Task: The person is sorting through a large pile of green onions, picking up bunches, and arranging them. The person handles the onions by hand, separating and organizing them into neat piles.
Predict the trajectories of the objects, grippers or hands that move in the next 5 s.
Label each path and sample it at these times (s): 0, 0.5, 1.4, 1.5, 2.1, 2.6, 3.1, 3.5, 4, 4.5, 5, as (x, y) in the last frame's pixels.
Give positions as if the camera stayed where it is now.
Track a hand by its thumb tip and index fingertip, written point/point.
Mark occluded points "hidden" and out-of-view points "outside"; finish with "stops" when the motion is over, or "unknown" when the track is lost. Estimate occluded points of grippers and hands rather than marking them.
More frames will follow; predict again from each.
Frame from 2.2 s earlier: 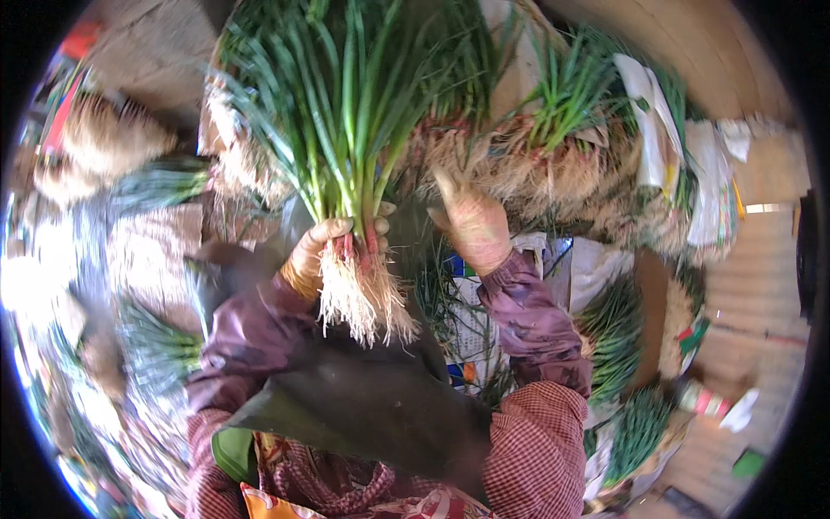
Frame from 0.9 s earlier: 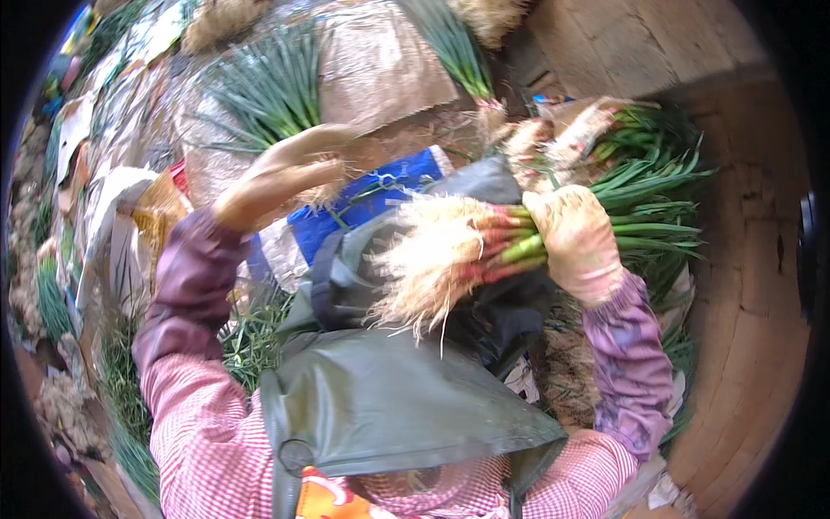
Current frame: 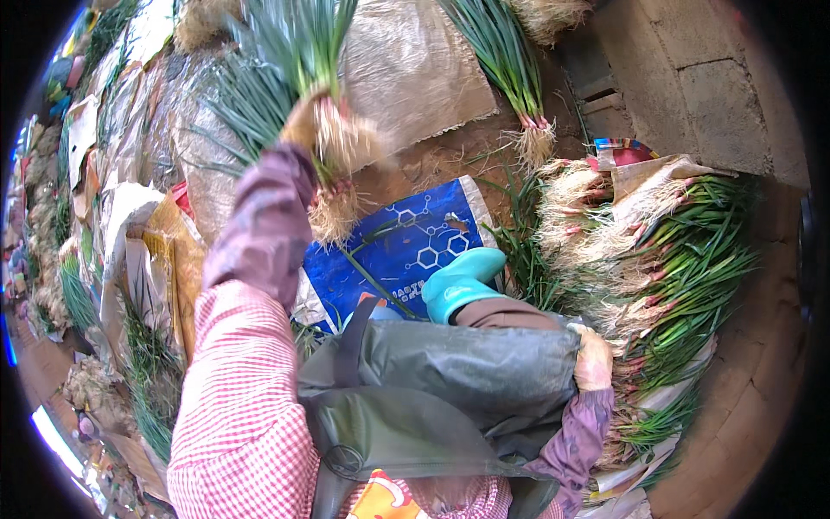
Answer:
large bunch of green onions: (318, 71) (321, 136) (444, 199) (491, 227) stops
bunch of green onions: hidden hidden hidden hidden hidden hidden hidden hidden (659, 359) (684, 394) (686, 413)
left hand: (325, 89)/(338, 92) (347, 155)/(354, 163) (678, 303)/(672, 277) (672, 300)/(663, 276) (672, 330)/(675, 307) (679, 317)/(686, 296) (678, 333)/(674, 328) (669, 339)/(666, 336) (638, 373)/(623, 378) (658, 392)/(648, 399) (661, 418)/(639, 425)
right hand: (570, 337)/(578, 316) (572, 336)/(580, 326) (641, 351)/(641, 348) (652, 332)/(651, 334) (643, 371)/(650, 366) (668, 349)/(659, 351) (522, 414)/(525, 406) (676, 329)/(664, 339) (647, 357)/(638, 353) (620, 385)/(618, 375) (575, 372)/(575, 363)

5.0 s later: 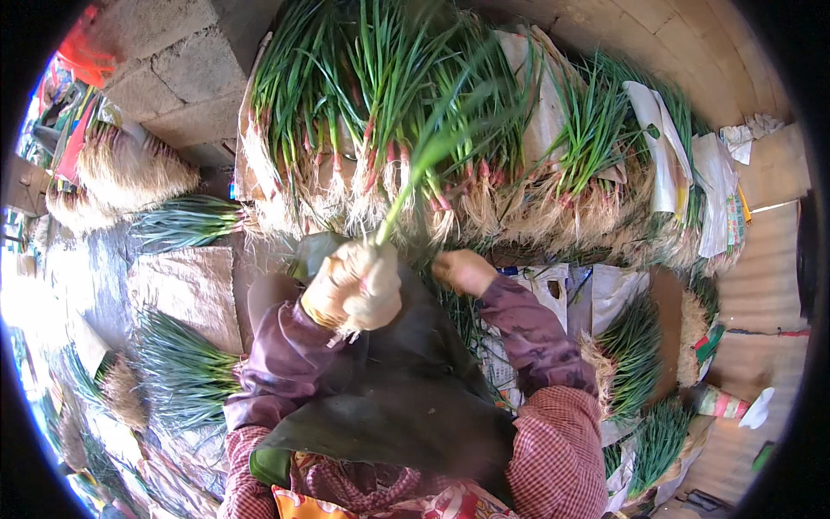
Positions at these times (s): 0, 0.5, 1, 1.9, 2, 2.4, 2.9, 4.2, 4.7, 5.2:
bunch of green onions: (415, 175) (408, 187) (331, 163) (358, 166) (374, 152) (373, 160) (316, 159) (330, 175) (306, 175) (346, 179)
left hand: (362, 252)/(364, 286) (372, 255)/(375, 286) (362, 214)/(377, 204) (372, 226)/(380, 255) (358, 223)/(372, 243) (390, 224)/(403, 224) (349, 202)/(366, 201) (344, 220)/(361, 240) (348, 203)/(360, 198) (345, 210)/(356, 225)
right hand: (430, 266)/(429, 258) (409, 243)/(405, 230) (388, 150)/(401, 155) (419, 186)/(427, 191) (434, 215)/(436, 212) (466, 174)/(461, 167) (363, 125)/(379, 132) (397, 158)/(394, 168) (376, 142)/(394, 150) (365, 179)/(358, 187)

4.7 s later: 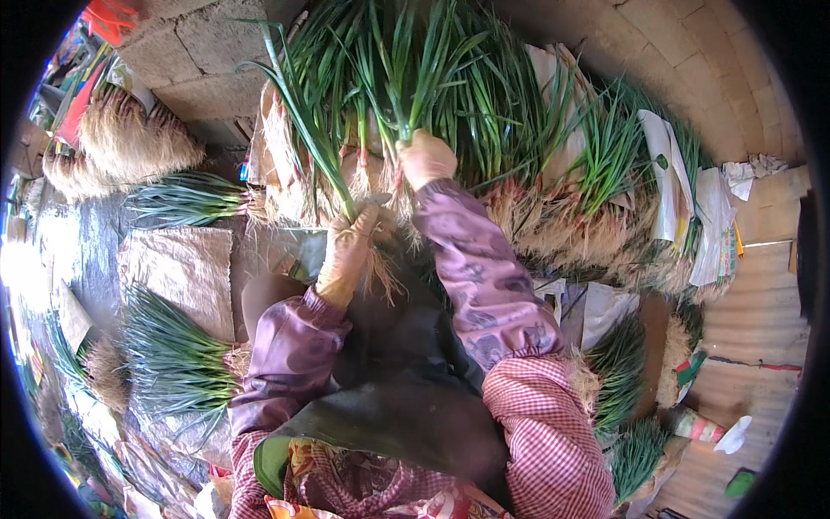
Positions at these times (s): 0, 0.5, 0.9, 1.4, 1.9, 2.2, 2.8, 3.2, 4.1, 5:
bunch of green onions: (331, 169) (376, 178) (367, 173) (331, 173) (317, 178) (356, 174) (350, 180) (337, 176) (342, 180) (343, 179)
left hand: (374, 202)/(385, 198) (374, 210)/(385, 227) (361, 219)/(378, 237) (341, 203)/(360, 212) (358, 203)/(368, 197) (364, 208)/(380, 216) (349, 215)/(368, 224) (340, 219)/(358, 237) (365, 221)/(387, 216) (355, 214)/(376, 214)
right hand: (399, 141)/(416, 151) (394, 179)/(385, 187) (378, 189)/(360, 194) (415, 222)/(421, 227) (381, 146)/(394, 153) (391, 177)/(383, 198) (374, 190)/(362, 193) (387, 246)/(407, 247) (403, 142)/(416, 147) (410, 203)/(420, 207)

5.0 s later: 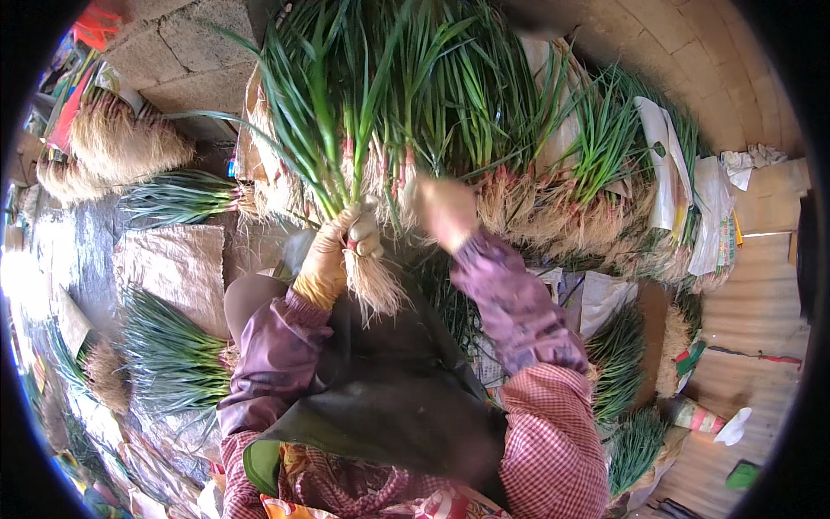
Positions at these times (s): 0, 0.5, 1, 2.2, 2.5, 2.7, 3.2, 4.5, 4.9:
bunch of green onions: (337, 169) (312, 173) (338, 178) (313, 170) (308, 162) (325, 158) (332, 157) (316, 175) (317, 176)
left hand: (349, 205)/(370, 205) (356, 202)/(364, 196) (370, 209)/(377, 211) (327, 212)/(344, 209) (358, 214)/(365, 217) (382, 213)/(386, 213) (391, 207)/(394, 212) (352, 204)/(361, 197) (349, 202)/(355, 205)
right hand: (408, 194)/(418, 197) (386, 128)/(399, 135) (372, 174)/(375, 172) (390, 243)/(397, 232) (366, 122)/(365, 126) (389, 165)/(385, 169) (414, 201)/(412, 184) (362, 157)/(369, 157) (360, 178)/(362, 178)

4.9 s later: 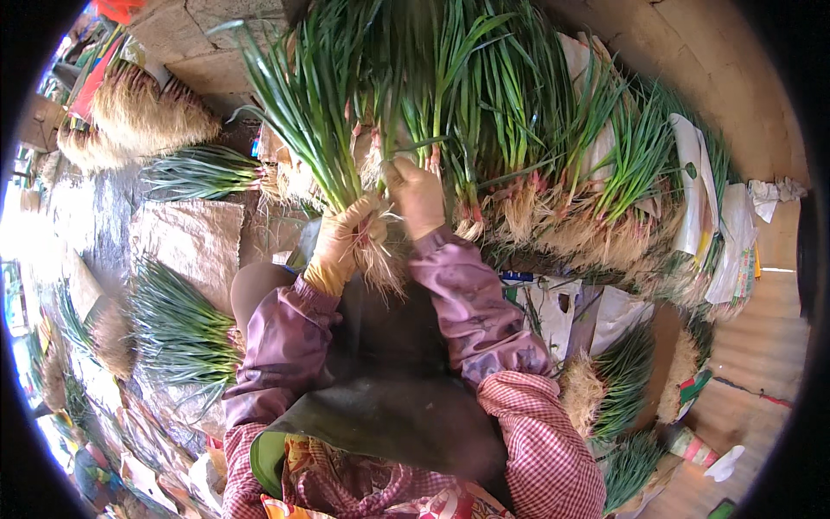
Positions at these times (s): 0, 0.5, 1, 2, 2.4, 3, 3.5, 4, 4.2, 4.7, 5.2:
bunch of green onions: (337, 169) (348, 169) (363, 165) (370, 177) (367, 174) (343, 175) (354, 188) (358, 188) (360, 188) (365, 185) (330, 191)
left hand: (369, 198)/(374, 202) (371, 211)/(382, 210) (402, 214)/(413, 216) (372, 217)/(384, 225) (374, 216)/(391, 219) (354, 214)/(386, 212) (373, 217)/(388, 223) (390, 227)/(404, 225) (393, 226)/(403, 219) (373, 223)/(389, 226) (348, 219)/(364, 220)
right hand: (382, 174)/(384, 173) (406, 211)/(408, 220) (577, 155)/(584, 153) (422, 178)/(415, 174) (393, 184)/(381, 179) (437, 222)/(441, 226) (394, 222)/(399, 218) (425, 161)/(441, 163) (423, 161)/(430, 168) (403, 178)/(391, 186) (431, 255)/(438, 257)

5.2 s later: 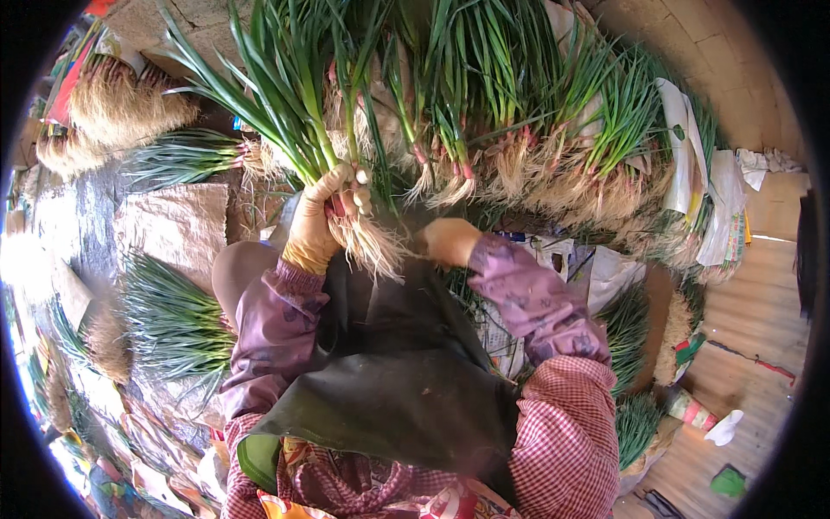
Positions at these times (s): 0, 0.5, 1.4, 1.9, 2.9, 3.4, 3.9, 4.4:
bunch of green onions: (318, 143) (341, 153) (328, 147) (323, 159) (349, 154) (377, 132) (393, 140) (383, 137)
left hand: (338, 170)/(353, 172) (365, 187)/(376, 184) (319, 178)/(332, 180) (324, 176)/(343, 189) (348, 209)/(375, 188) (386, 174)/(399, 169) (428, 193)/(432, 191) (382, 180)/(395, 184)
right hand: (423, 211)/(430, 213) (389, 129)/(393, 128) (384, 130)/(362, 133) (407, 189)/(413, 188) (451, 351)/(456, 353) (454, 129)/(468, 140) (431, 150)/(443, 157) (432, 155)/(426, 140)

